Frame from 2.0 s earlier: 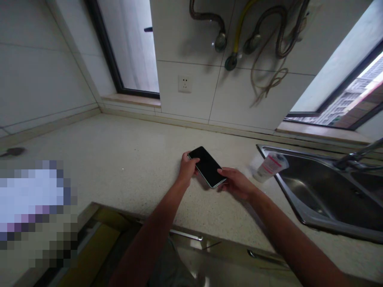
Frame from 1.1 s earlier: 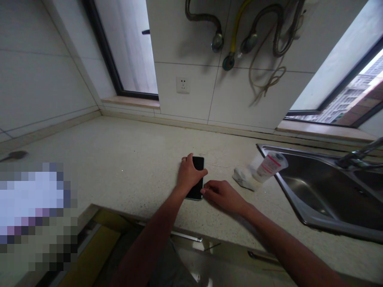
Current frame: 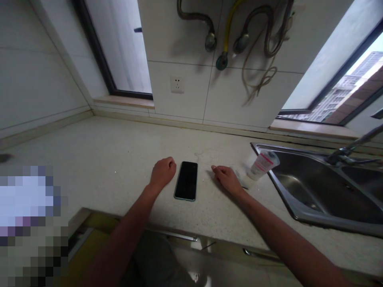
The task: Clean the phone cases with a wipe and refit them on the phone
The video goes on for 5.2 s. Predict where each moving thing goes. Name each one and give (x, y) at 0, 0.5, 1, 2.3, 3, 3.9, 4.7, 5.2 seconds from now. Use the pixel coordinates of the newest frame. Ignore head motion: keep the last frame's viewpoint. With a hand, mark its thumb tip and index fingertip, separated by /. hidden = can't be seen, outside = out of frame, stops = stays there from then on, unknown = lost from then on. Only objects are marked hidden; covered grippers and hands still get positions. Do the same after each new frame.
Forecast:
white smartphone with black screen: (187, 180) (187, 180) (187, 180) (199, 164) (196, 165) (199, 167) (197, 165) (202, 160)
light blue phone case: (187, 182) (187, 182) (187, 182) (199, 165) (197, 166) (199, 168) (198, 165) (204, 160)
left hand: (173, 163)/(175, 168) (174, 169)/(174, 173) (180, 168)/(179, 163) (208, 163)/(190, 149) (196, 153)/(192, 156) (198, 154)/(195, 156) (196, 150)/(194, 156) (214, 171)/(194, 149)
right hand: (212, 166)/(218, 179) (211, 168)/(216, 181) (207, 174)/(214, 186) (205, 171)/(201, 170) (203, 181)/(201, 172) (203, 187)/(203, 176) (202, 186)/(202, 176) (209, 174)/(205, 163)

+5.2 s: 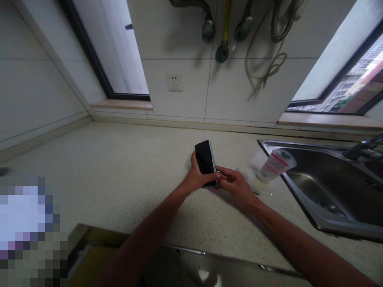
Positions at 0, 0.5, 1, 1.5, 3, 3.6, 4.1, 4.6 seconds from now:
white smartphone with black screen: (206, 163) (207, 165) (205, 166) (200, 168) (204, 173) (205, 174) (205, 175) (204, 169)
light blue phone case: (208, 163) (208, 165) (207, 165) (202, 166) (204, 169) (206, 170) (206, 171) (229, 158)
left hand: (221, 176)/(197, 151) (220, 177)/(196, 152) (216, 183)/(198, 154) (205, 176)/(203, 168) (211, 186)/(214, 177) (212, 190)/(216, 180) (209, 191)/(216, 178) (205, 181)/(208, 172)
right hand: (214, 180)/(210, 167) (216, 183)/(211, 169) (215, 188)/(206, 171) (209, 186)/(203, 174) (214, 191)/(211, 182) (214, 193)/(212, 182) (217, 193)/(214, 180) (239, 166)/(237, 169)

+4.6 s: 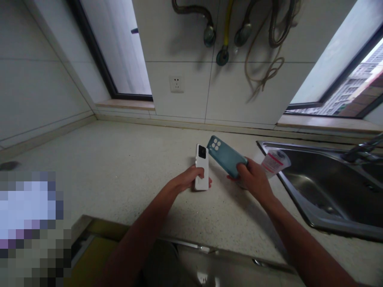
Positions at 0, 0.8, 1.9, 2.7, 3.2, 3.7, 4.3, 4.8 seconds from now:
white smartphone with black screen: (202, 167) (182, 163) (181, 167) (180, 168) (181, 171) stops
light blue phone case: (227, 157) (216, 170) (212, 176) (207, 180) stops
translucent bottle with pink-striped label: (272, 164) (272, 164) (272, 164) (272, 164) (272, 164) (253, 164) (228, 163) (218, 171)
left hand: (203, 178)/(206, 170) (193, 165)/(184, 151) (195, 169)/(185, 158) (193, 168)/(184, 159) (196, 166)/(186, 157) (205, 176)/(205, 174) (214, 165)/(209, 159) (203, 159)/(205, 156)
right hand: (236, 164)/(234, 167) (226, 172)/(226, 167) (222, 185)/(218, 172) (218, 181)/(213, 171) (281, 149)/(294, 139) unknown

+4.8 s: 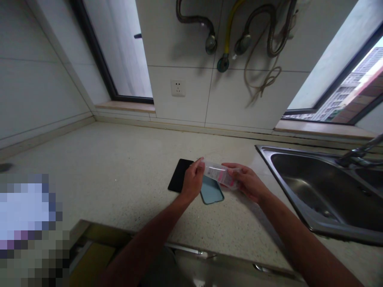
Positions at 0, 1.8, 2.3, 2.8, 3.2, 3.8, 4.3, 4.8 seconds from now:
translucent bottle with pink-striped label: (220, 175) (241, 157) (248, 158) (255, 160) (260, 161) (254, 163) stops
grey-white wipe: (248, 182) (248, 182) (250, 182) (239, 172) (222, 163) (212, 166) (213, 167) (210, 164)
left hand: (204, 163)/(206, 160) (205, 159)/(214, 161) (248, 178)/(240, 178) (231, 175)/(235, 164) (214, 166)/(213, 155) (211, 167)/(215, 155) (209, 167)/(214, 167) (211, 158)/(211, 156)
right hand: (228, 172)/(222, 167) (253, 154)/(251, 152) unknown

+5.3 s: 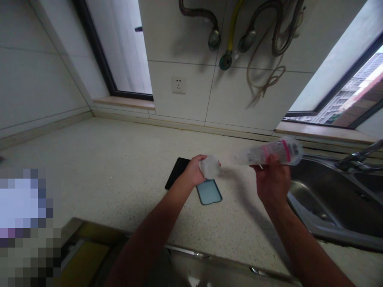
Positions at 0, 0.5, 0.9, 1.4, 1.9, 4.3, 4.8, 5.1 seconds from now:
translucent bottle with pink-striped label: (268, 153) (256, 164) (260, 163) (250, 163) (240, 164) (246, 167) (271, 158) (265, 164)
grey-white wipe: (210, 167) (213, 170) (214, 171) (211, 173) (215, 174) hidden (212, 170) (211, 171)
left hand: (207, 157)/(217, 157) (210, 157)/(218, 158) (211, 160)/(218, 160) (210, 159)/(218, 160) (214, 162)/(220, 162) unknown
right hand: (273, 155)/(275, 151) (243, 170)/(250, 164) (247, 169)/(254, 162) (251, 170)/(254, 164) (249, 160)/(248, 161) (234, 166)/(241, 164) (260, 154)/(268, 154) (257, 159)/(266, 159)

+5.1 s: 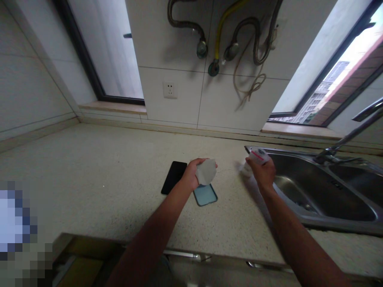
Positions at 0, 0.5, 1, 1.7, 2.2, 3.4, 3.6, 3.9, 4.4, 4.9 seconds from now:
light blue phone case: (204, 189) (204, 189) (204, 189) (201, 185) (205, 194) (209, 183) (212, 187) (214, 189) (205, 180) (205, 183)
grey-white wipe: (206, 172) (207, 176) (208, 176) (221, 188) (215, 187) (219, 170) (241, 159) (208, 175) (204, 202) (211, 200)
left hand: (205, 160)/(210, 160) (206, 161)/(210, 162) (215, 161)/(217, 166) (195, 172)/(192, 165) (196, 171)/(197, 168) (210, 167)/(215, 167) (205, 159)/(214, 162) (202, 159)/(217, 163) (192, 157)/(207, 160) (195, 158)/(210, 165)
right hand: (247, 158)/(255, 158) (225, 165)/(226, 159) (216, 172)/(217, 175) (215, 173)/(216, 179) (208, 180)/(212, 182) (218, 169)/(217, 169) (242, 156)/(239, 163) (210, 181)/(203, 174) (203, 214)/(201, 220) (220, 204)/(219, 211)

